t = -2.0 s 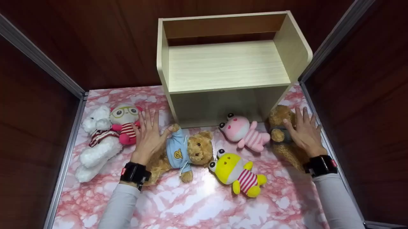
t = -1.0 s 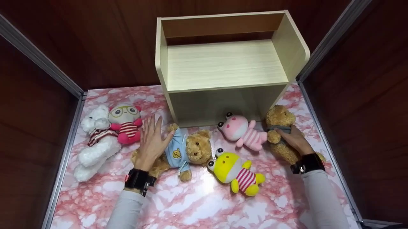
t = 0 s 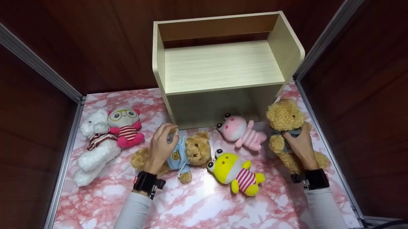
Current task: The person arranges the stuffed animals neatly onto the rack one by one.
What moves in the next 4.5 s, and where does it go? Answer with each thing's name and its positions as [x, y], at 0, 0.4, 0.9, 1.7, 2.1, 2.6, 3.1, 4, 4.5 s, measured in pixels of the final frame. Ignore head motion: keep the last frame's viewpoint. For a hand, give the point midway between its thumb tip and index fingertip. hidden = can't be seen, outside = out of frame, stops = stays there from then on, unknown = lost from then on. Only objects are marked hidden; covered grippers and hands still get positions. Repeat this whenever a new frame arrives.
tan teddy bear in dark blue-gray shirt: [289, 137] [276, 139] [249, 138] [224, 137] [222, 135] [222, 134] [226, 134] [240, 105] [238, 101]
left hand: [180, 128] [195, 127] [215, 122] [211, 120] [204, 114] [206, 112] [206, 114] [212, 124] [212, 125]
right hand: [298, 124] [283, 125] [255, 126] [234, 125] [243, 131] [235, 138] [237, 132] [248, 101] [249, 88]

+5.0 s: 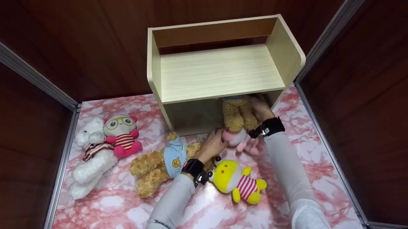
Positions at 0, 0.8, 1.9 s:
pink frog plush: [240, 139] [242, 141] [244, 152]
left hand: [229, 133] [234, 136] [236, 146]

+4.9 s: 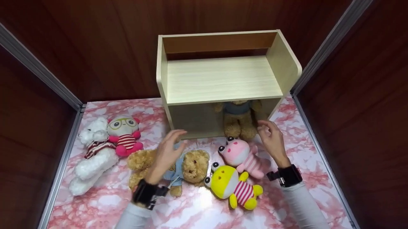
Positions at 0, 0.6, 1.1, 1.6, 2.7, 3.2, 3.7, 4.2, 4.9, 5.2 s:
white teddy bear in striped sweater: [97, 152] [97, 152] [97, 148] [96, 149] [94, 147] [108, 139] [137, 140] [169, 141] [192, 144] [194, 143]
left hand: [190, 135] [132, 131] [99, 132] [100, 145] [93, 145] [111, 134] unknown
right hand: [262, 123] [265, 125] [265, 127] [264, 127] [265, 128] [263, 127] [255, 124] [244, 126] [235, 129] [232, 131]

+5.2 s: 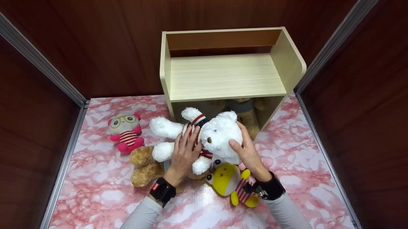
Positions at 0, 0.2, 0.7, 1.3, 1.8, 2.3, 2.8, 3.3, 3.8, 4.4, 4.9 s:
white teddy bear in striped sweater: [197, 140] [198, 140] [204, 139] [214, 140] [218, 146] [220, 147] [220, 147] [213, 139] [211, 135] [212, 130] [216, 115]
left hand: [201, 139] [202, 138] [208, 144] [198, 129] [210, 138] [219, 142] [218, 145] [212, 139] [210, 137] [205, 134] [199, 138]
right hand: [235, 128] [234, 128] [241, 124] [249, 119] [246, 117] [244, 112] [242, 110] [241, 122] [222, 135] [221, 128] [224, 114]

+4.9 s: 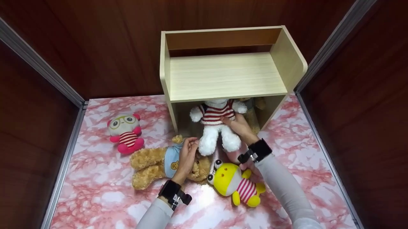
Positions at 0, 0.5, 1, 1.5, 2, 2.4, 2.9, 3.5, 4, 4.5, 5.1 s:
left hand: [200, 138] [204, 141] [203, 141] [203, 142] [205, 141] [204, 139] [188, 134] [174, 131] [180, 141] [178, 149] [179, 154]
right hand: [225, 114] [224, 104] [225, 109] [232, 113] [238, 114] [238, 114] [242, 116] [243, 117] [248, 118] stops

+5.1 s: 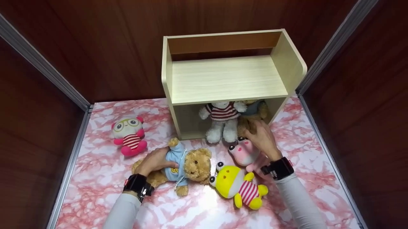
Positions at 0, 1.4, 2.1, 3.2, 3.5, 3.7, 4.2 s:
brown teddy bear in light blue hoodie: [174, 165] [193, 153] [202, 149] [205, 146] [202, 148] [193, 151] [189, 154]
left hand: [181, 156] [191, 147] [201, 144] [206, 144] [203, 147] [195, 150] [190, 153]
right hand: [249, 123] [248, 125] [239, 131] [223, 137] [221, 138] [224, 137] [225, 127]

